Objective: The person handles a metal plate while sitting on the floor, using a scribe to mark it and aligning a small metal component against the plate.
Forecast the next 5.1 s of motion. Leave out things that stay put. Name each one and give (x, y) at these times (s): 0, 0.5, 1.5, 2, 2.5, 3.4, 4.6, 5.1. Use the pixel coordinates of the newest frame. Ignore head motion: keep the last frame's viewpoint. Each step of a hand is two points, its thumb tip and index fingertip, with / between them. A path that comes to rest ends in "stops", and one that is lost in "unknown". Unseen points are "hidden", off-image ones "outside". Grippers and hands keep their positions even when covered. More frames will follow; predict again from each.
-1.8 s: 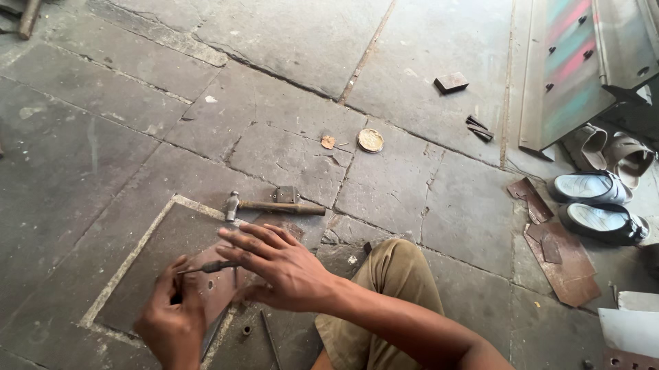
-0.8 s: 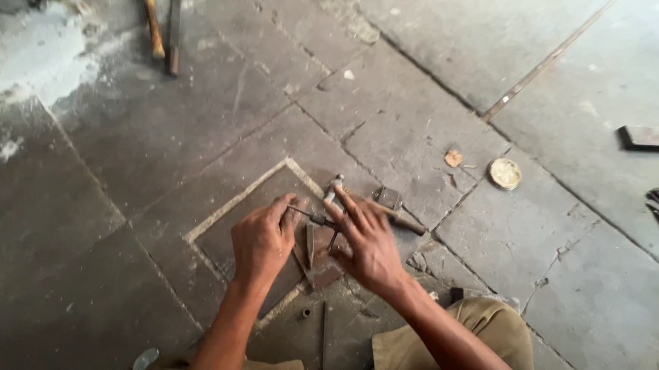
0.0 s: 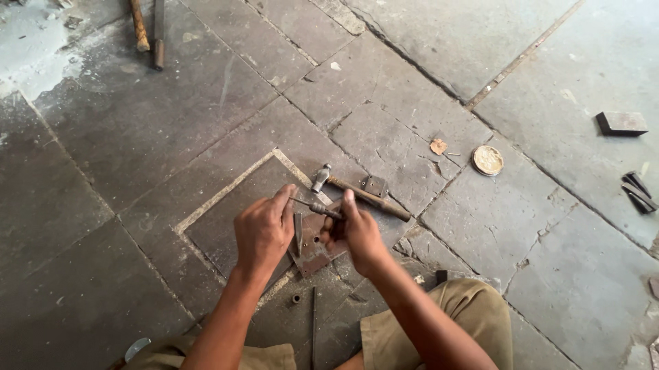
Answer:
T-handle tap wrench (scribe-like tool): (320, 209) (321, 205) (324, 211) (324, 211) (340, 221) hidden hidden hidden
rusty brown metal plate: (295, 257) (293, 255) (296, 247) (294, 254) (287, 258) (296, 265) (299, 270) (298, 272)
left hand: (290, 200)/(289, 188) (293, 201)/(289, 189) (298, 202)/(296, 189) (301, 206)/(302, 192) (297, 214)/(289, 225) (303, 224)/(280, 248) (311, 230)/(293, 251) (310, 231)/(289, 252)
right hand: (348, 192)/(325, 216) (349, 189)/(332, 211) (342, 196)/(327, 218) (347, 201)/(332, 221) (346, 228)/(340, 211) (339, 235)/(334, 219) (344, 235)/(335, 225) (346, 233)/(348, 222)

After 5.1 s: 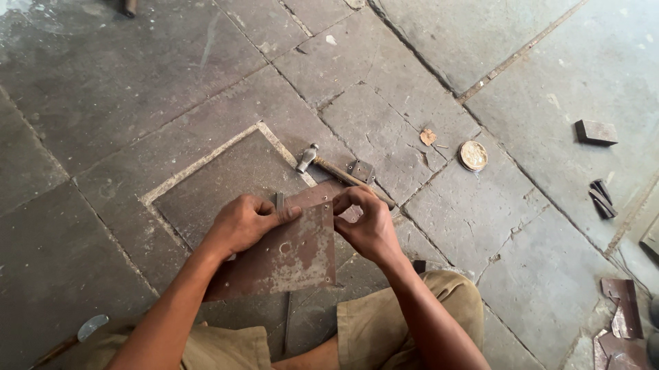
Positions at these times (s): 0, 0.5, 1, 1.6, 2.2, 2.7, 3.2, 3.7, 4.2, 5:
T-handle tap wrench (scribe-like tool): hidden hidden hidden (394, 209) (312, 237) (263, 213) (278, 216) (291, 218) (303, 220) (304, 223)
rusty brown metal plate: (282, 257) (134, 209) hidden hidden hidden hidden hidden hidden hidden hidden
rusty metal plate with holes: (319, 194) (319, 194) (319, 194) (346, 228) (318, 324) (230, 289) (243, 272) (277, 274) (325, 257) (324, 280)
small dark steel chisel: (280, 200) (280, 200) (280, 200) (290, 207) (323, 175) stops
left hand: (298, 215)/(273, 235) (115, 170)/(95, 191) (64, 235)/(45, 242) (281, 203)/(277, 207) (270, 214)/(262, 197) (262, 211)/(260, 200) (266, 202)/(263, 204) (268, 201)/(267, 188) (278, 204)/(276, 196) (279, 204)/(276, 193)
right hand: (335, 219)/(338, 208) (330, 239)/(334, 212) (376, 258)/(374, 240) (400, 209)/(398, 191) (318, 251)/(306, 223) (277, 231)/(261, 210) (281, 229)/(267, 205) (312, 229)/(304, 204) (300, 222)/(292, 210) (321, 230)/(329, 207)

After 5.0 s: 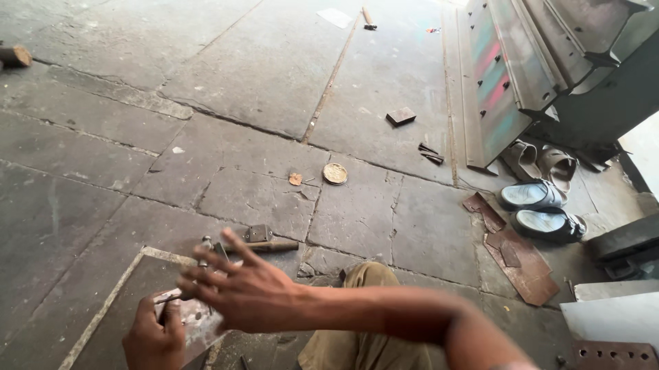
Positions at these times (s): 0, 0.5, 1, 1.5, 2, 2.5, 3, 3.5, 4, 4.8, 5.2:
T-handle tap wrench (scribe-like tool): (185, 295) (198, 289) (202, 300) (197, 282) (219, 267) (212, 271) (211, 270) (219, 265) stops
rusty metal plate with holes: (196, 319) (206, 303) (200, 283) (192, 287) (203, 295) (183, 296) (187, 297) (212, 278) (204, 279) stops
left hand: (176, 299)/(169, 292) (179, 294)/(171, 290) (178, 294)/(169, 291) (167, 288)/(147, 290) (184, 288)/(170, 284) (158, 288)/(158, 285) (161, 292)/(166, 292) (188, 271)/(183, 267) (188, 274)/(180, 264) (191, 277)/(180, 271) (186, 275)/(174, 269)
right hand: (203, 291)/(201, 270) (200, 274)/(198, 270) (194, 284)/(190, 276) (213, 268)/(205, 265) (238, 243)/(221, 256) (224, 263)/(212, 257) (225, 247)/(205, 268) (225, 239)/(210, 260) (227, 250)/(212, 253) (236, 263)/(238, 264) (240, 288)/(241, 257)

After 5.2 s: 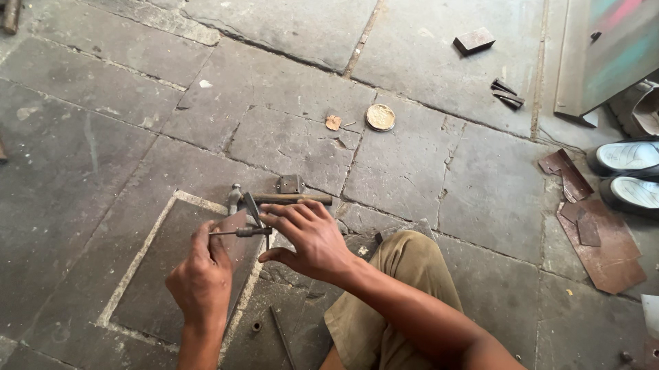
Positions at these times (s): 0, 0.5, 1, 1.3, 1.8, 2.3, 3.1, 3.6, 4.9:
T-handle tap wrench (scribe-like tool): (245, 232) (241, 231) (235, 228) (225, 227) (237, 232) (238, 230) (251, 236) (246, 236) (240, 233)
left hand: (217, 236)/(205, 227) (211, 234)/(203, 224) (206, 233)/(198, 223) (200, 230)/(192, 221) (214, 235)/(203, 226) (213, 235)/(203, 224) (227, 236)/(217, 228) (222, 239)/(213, 230) (213, 237)/(205, 227)
right hand: (271, 263)/(274, 226) (265, 260)/(268, 225) (261, 256)/(269, 223) (254, 255)/(263, 210) (269, 253)/(271, 207) (274, 228)/(276, 215) (267, 219)/(266, 235) (268, 222)/(273, 231) (269, 259)/(268, 221)

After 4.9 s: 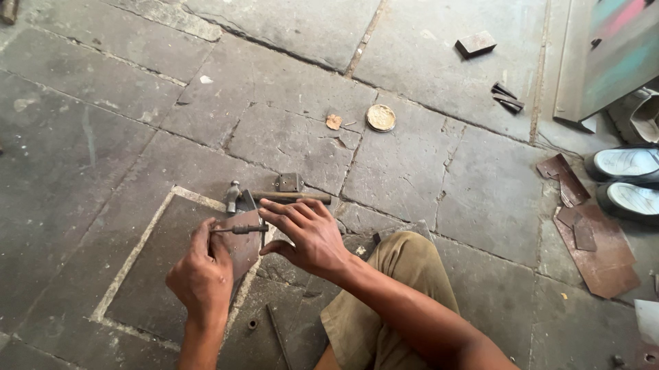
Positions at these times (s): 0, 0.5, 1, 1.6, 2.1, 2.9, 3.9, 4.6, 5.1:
T-handle tap wrench (scribe-like tool): (241, 229) (241, 232) (241, 233) (254, 240) (256, 240) hidden hidden hidden hidden
rusty metal plate with holes: (239, 247) (239, 248) (239, 247) (244, 246) (246, 247) (254, 317) (251, 328) (269, 310) (269, 307)
left hand: (213, 232)/(205, 222) (215, 233)/(206, 223) (218, 234)/(210, 223) (228, 240)/(220, 225) (232, 243)/(223, 228) (239, 270)/(247, 290) (241, 279)/(250, 299) (253, 279)/(259, 300) (250, 276)/(256, 298)
right hand: (269, 255)/(269, 218) (272, 255)/(275, 226) (264, 244)/(276, 223) (266, 214)/(268, 242) (276, 210)/(269, 248) (278, 256)/(258, 242) (292, 259)/(257, 244) (278, 261)/(272, 246) (271, 259)/(263, 252)

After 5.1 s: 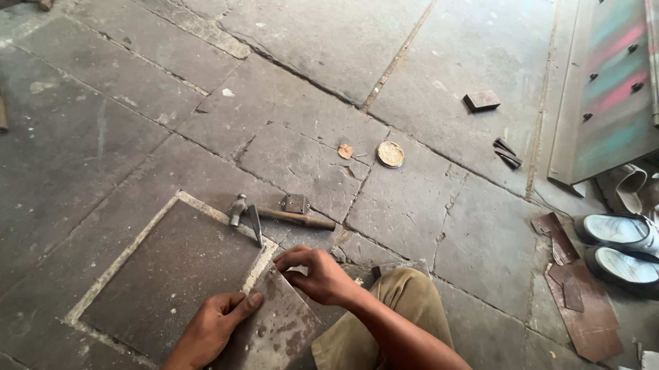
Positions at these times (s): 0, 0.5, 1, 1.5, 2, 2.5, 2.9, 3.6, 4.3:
rusty metal plate with holes: (270, 329) (263, 335) (253, 349) (256, 353) (245, 345) (248, 340) (256, 342) (253, 329) (222, 311)
left hand: (256, 294)/(257, 318) (256, 291)/(254, 317) (253, 294)/(253, 315) (257, 299)/(257, 317) (241, 287)/(249, 310) (238, 283)/(248, 304) (253, 294)/(254, 309) (233, 286)/(242, 293) (226, 286)/(215, 281)
right hand: (280, 279)/(273, 271) (283, 278)/(289, 263) (291, 283)/(275, 263) (301, 262)/(290, 255) (294, 285)/(270, 262) (272, 280)/(275, 261) (285, 263)/(283, 258) (294, 277)/(288, 251) (245, 287)/(237, 277)

